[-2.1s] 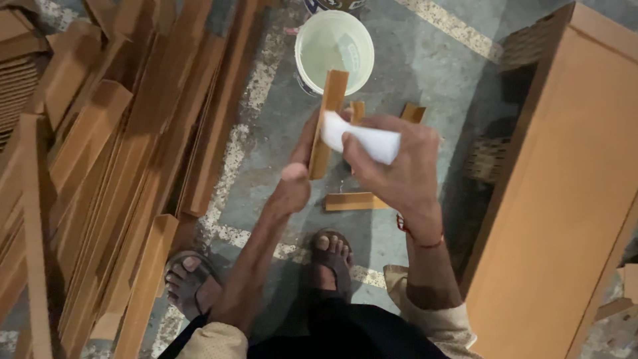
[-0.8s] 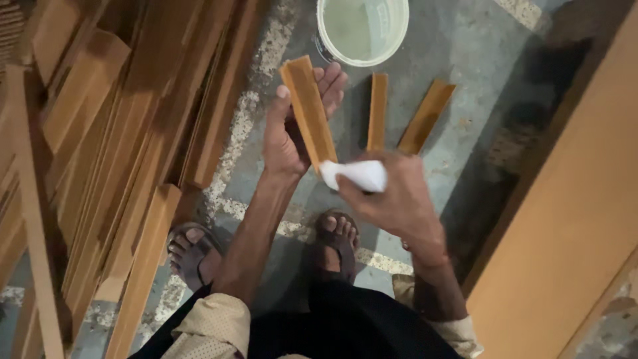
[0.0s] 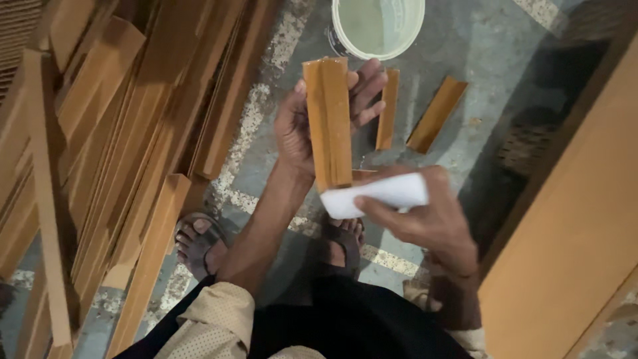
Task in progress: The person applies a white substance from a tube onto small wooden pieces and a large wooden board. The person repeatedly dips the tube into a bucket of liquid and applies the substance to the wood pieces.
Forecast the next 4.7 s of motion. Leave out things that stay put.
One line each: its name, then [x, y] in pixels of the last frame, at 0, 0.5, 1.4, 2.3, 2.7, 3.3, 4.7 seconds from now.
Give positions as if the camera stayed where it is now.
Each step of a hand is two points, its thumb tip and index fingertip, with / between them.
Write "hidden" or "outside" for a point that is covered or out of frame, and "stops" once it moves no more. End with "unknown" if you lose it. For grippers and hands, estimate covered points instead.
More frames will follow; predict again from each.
white tube-shaped applicator: [375, 194] [371, 172] [419, 125] [372, 178] [392, 169] [392, 147] [359, 210]
short brown angled piece: [329, 124] [339, 124] [337, 125] [331, 106] [330, 109] [337, 116] [320, 110]
left hand: [299, 86]/[355, 75] [316, 90]/[368, 85] [313, 85]/[364, 82] [303, 76]/[354, 63] [300, 72]/[355, 63] [305, 82]/[361, 79] [288, 76]/[341, 69]
right hand: [358, 206]/[359, 185] [355, 189]/[357, 166] [393, 131]/[413, 98] [350, 181]/[351, 162] [372, 174]/[376, 150] [373, 152]/[378, 132] [347, 214]/[352, 198]

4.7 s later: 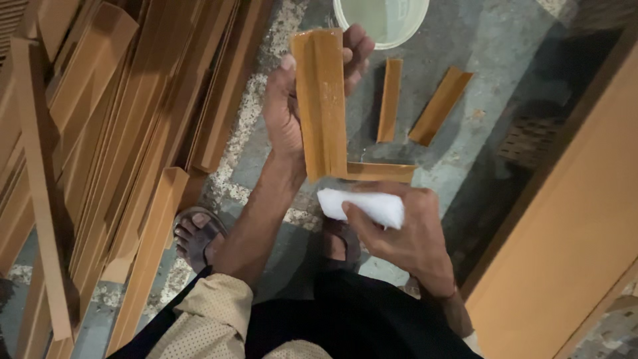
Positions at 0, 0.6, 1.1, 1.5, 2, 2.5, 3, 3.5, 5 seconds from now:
white tube-shaped applicator: [361, 206] [376, 184] [399, 130] [396, 116] [425, 171] [397, 159] [426, 111] [409, 138] [360, 177]
short brown angled piece: [321, 104] [335, 93] [360, 118] [357, 122] [344, 108] [351, 113] [350, 115] [348, 110] [322, 87]
left hand: [289, 68]/[343, 61] [313, 69]/[334, 40] [348, 96]/[361, 76] [345, 95]/[352, 72] [335, 80]/[344, 55] [338, 88]/[353, 64] [334, 91]/[353, 76] [332, 80]/[354, 59] [302, 61]/[312, 41]
right hand: [348, 210]/[353, 194] [366, 177]/[378, 161] [385, 117]/[408, 93] [379, 116]/[391, 90] [400, 167]/[415, 145] [380, 160]/[389, 137] [403, 115]/[415, 90] [389, 135]/[404, 105] [348, 178]/[350, 160]

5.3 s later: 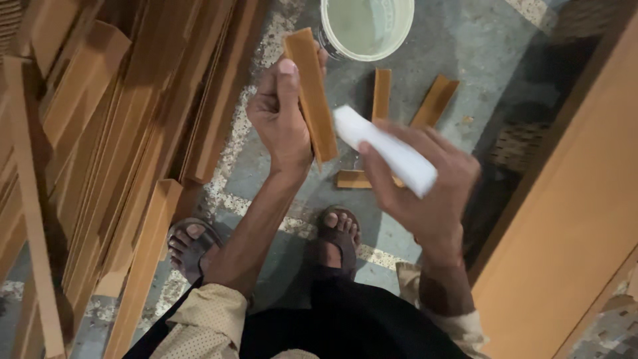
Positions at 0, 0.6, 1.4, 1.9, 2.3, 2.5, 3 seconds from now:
white tube-shaped applicator: [385, 150] [389, 153] [387, 204] [466, 196] [505, 182] [491, 136] [359, 1]
short brown angled piece: [312, 97] [310, 103] [311, 96] [333, 90] [334, 104] stops
short brown angled piece: [364, 179] [364, 179] [364, 179] [364, 179] [385, 179] [387, 196] [397, 186]
left hand: [285, 69]/[305, 56] [275, 73]/[307, 53] [281, 72]/[306, 52] [343, 122]/[345, 101] [357, 190]/[360, 176] [358, 204]/[362, 188] [376, 206]/[379, 189]
right hand: [366, 152]/[376, 129] [373, 155]/[382, 134] [376, 209]/[376, 192] [457, 191]/[462, 182] [495, 170]/[502, 162] [478, 138]/[491, 133] [363, 16]/outside

